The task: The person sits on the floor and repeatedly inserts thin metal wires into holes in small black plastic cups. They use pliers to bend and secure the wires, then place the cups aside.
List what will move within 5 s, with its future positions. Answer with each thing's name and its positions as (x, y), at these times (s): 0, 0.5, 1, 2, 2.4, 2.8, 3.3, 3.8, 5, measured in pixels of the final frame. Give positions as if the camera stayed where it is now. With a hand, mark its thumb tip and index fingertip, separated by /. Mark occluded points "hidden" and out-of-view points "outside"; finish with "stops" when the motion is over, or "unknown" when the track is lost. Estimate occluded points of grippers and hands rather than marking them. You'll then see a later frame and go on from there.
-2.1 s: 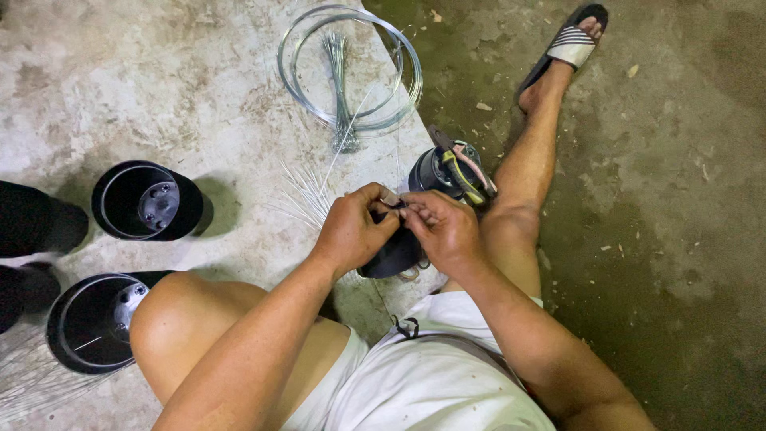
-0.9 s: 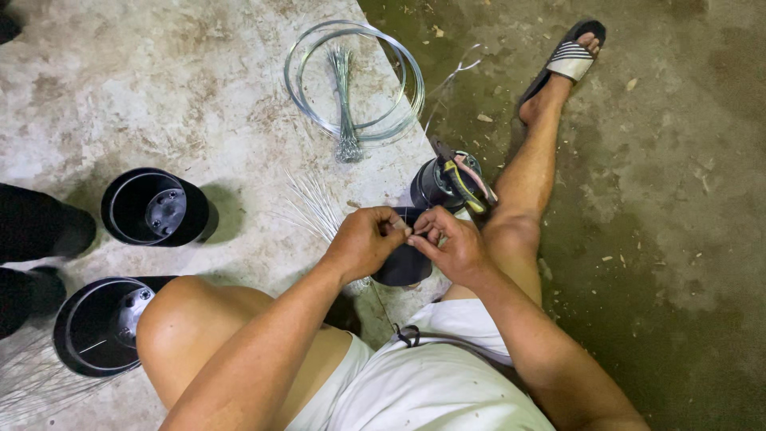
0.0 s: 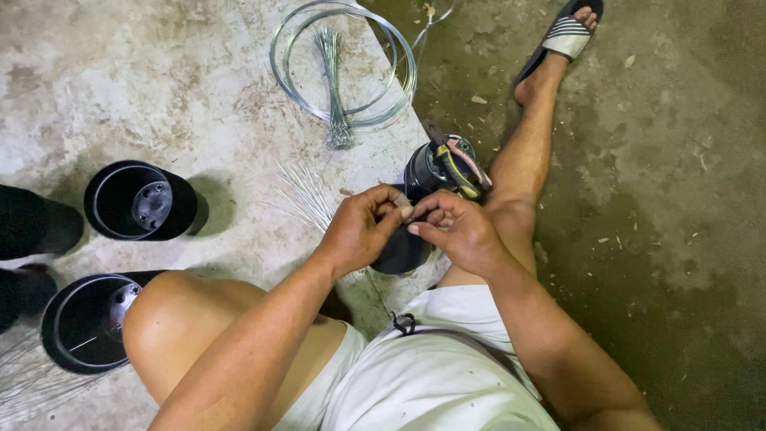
small black plastic pot: (397, 239) (391, 247) (384, 250) (394, 235) (389, 223) (383, 221) (375, 219) (342, 201) (72, 300)
three-strand wire hanger: (407, 102) (409, 112) (418, 129) (407, 150) (378, 168) (367, 159) (366, 164) (320, 159) outside
left hand: (407, 210)/(408, 210) (404, 210)/(396, 209) (408, 217)/(406, 215) (393, 176)/(367, 143) (386, 164)/(370, 146) (371, 155)/(364, 153) (377, 166)/(379, 175) (351, 165)/(346, 156) outside
right hand: (414, 230)/(415, 215) (417, 229)/(415, 228) (408, 230)/(413, 225) (394, 256)/(396, 253) (386, 250)/(390, 253) (381, 254)/(385, 257) (374, 254)/(377, 250) (398, 237)/(398, 196) (162, 318)/(133, 322)

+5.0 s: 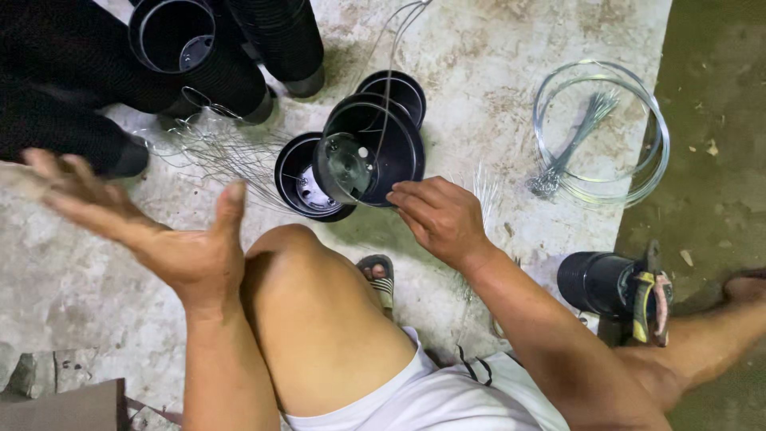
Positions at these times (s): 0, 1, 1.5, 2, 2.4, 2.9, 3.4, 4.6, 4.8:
small black plastic pot: (369, 151) (323, 174) (354, 163) stops
three-strand wire hanger: (389, 54) (231, 172) hidden hidden hidden hidden hidden hidden hidden
three-strand wire hanger: hidden hidden hidden hidden (499, 234) (519, 216) (548, 234) (545, 210) (548, 217)
left hand: (231, 178)/(49, 204) (229, 170)/(222, 155) (255, 184)/(229, 162) (419, 170)/(419, 129) (547, 212)/(565, 179) (544, 220)/(558, 190) (557, 249)/(575, 219) (592, 148)/(604, 146) (606, 153)/(619, 150)
right hand: (401, 210)/(391, 198) (354, 214)/(350, 215) (436, 277)/(431, 261) (486, 292)/(491, 271) (505, 270)/(507, 267) (542, 259)/(540, 253) (587, 276)/(579, 281) (516, 297)/(507, 293) (504, 303)/(495, 300)

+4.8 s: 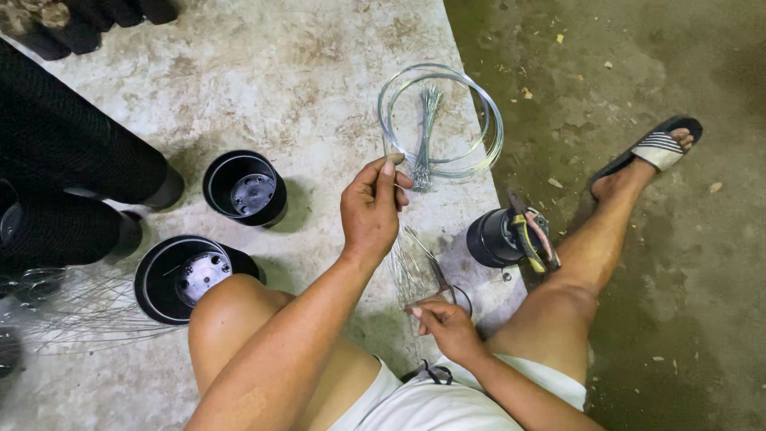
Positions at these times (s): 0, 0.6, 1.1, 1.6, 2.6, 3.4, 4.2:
three-strand wire hanger: (397, 227) (452, 238) (456, 247) (454, 254) (453, 246) (448, 244) (436, 245)
left hand: (391, 166)/(403, 158) (455, 239)/(463, 241) (458, 253)/(460, 257) (460, 254)/(461, 249) (453, 246)/(464, 238) (444, 252)/(444, 248) (435, 222)/(436, 215)
right hand: (415, 312)/(409, 314) (479, 246)/(473, 232) (473, 243)/(471, 240) (475, 253)/(475, 231) (466, 236)/(474, 239) (479, 252)/(484, 231) (462, 266)/(460, 267)

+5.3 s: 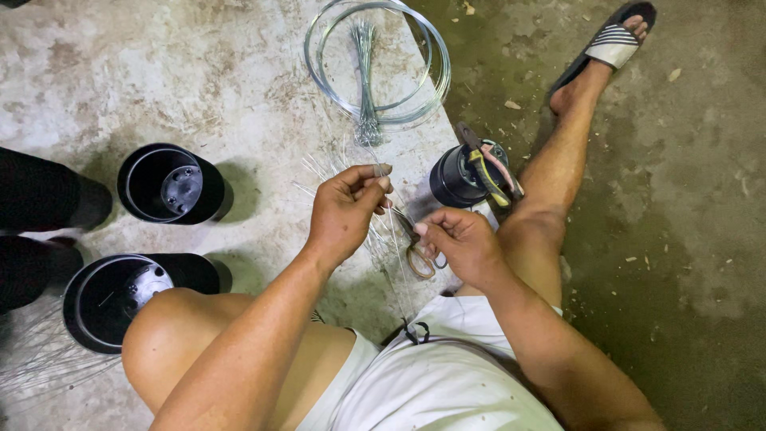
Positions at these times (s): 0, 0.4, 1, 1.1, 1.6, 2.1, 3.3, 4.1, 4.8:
three-strand wire hanger: (393, 213) (380, 218) (379, 192) (380, 190) (387, 196) (405, 167) (418, 182) (409, 174) (371, 175)
left hand: (382, 184)/(389, 171) (366, 169)/(371, 157) (348, 153)/(353, 139) (351, 156)/(358, 140) (365, 167)/(379, 147) (381, 175)/(383, 153) (413, 195)/(406, 184) (403, 188)/(399, 179) (390, 193)/(399, 179)
right hand: (422, 228)/(420, 233) (429, 222)/(421, 223) (456, 213)/(450, 217) (466, 208)/(460, 212) (488, 197)/(482, 202) (448, 178)/(452, 159) (442, 161)/(433, 166) (444, 166)/(433, 167) (444, 182)/(441, 174)

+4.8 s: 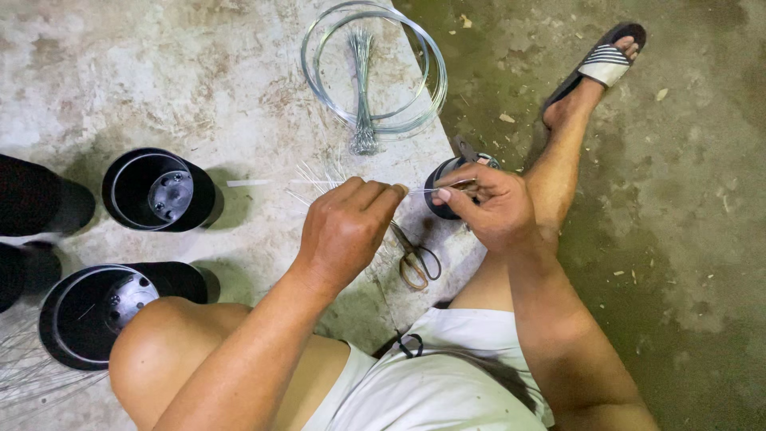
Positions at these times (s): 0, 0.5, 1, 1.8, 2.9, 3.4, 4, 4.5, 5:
three-strand wire hanger: (371, 186) (387, 163) (391, 138) (471, 131) (463, 138) (470, 136) (465, 110) (496, 134) (506, 159)
pliers with yellow and pink handles: (478, 165) (478, 165) (478, 165) (478, 165) (478, 165) (483, 182) (469, 192) (449, 259) (447, 260)
left hand: (391, 205)/(401, 192) (414, 208)/(417, 193) (402, 201)/(405, 192) (416, 223)/(421, 229) (408, 213)/(416, 215) (406, 216)/(411, 215) (392, 202)/(399, 197) (391, 212)/(401, 203) (392, 217)/(406, 206)
right hand: (444, 194)/(441, 186) (429, 199)/(431, 187) (408, 228)/(405, 197) (433, 197)/(423, 198) (424, 223)/(421, 202) (483, 212)/(502, 171) (472, 225)/(464, 227) (472, 306)/(448, 314) (484, 304)/(459, 317)

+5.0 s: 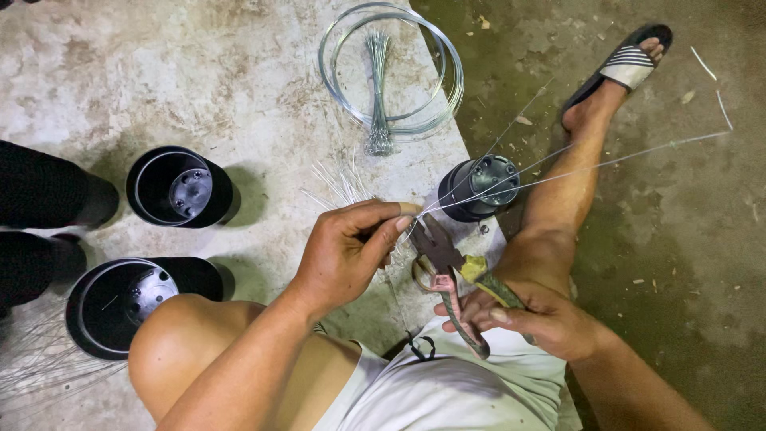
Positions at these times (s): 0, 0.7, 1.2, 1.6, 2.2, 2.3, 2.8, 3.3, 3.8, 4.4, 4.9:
three-strand wire hanger: (521, 168) (503, 164) (504, 163) (514, 167) (506, 175) (505, 173) (501, 175) (499, 174) (502, 141) stops
left hand: (402, 224)/(417, 213) (399, 217)/(413, 205) (401, 214)/(415, 204) (402, 222)/(417, 213) (394, 230)/(413, 216) (398, 231)/(412, 220) (400, 235)/(409, 227) (401, 239)/(413, 225) (395, 216)/(408, 205) (396, 213)/(409, 207) (406, 221)/(413, 211)
right hand: (494, 314)/(469, 326) (493, 313)/(469, 322) (495, 310)/(470, 317) (496, 310)/(460, 309) (495, 312)/(461, 318) (494, 311)/(465, 325) (497, 311)/(473, 331) (498, 314)/(475, 334) (495, 310)/(468, 325) (486, 307)/(464, 321) (478, 307)/(458, 314)

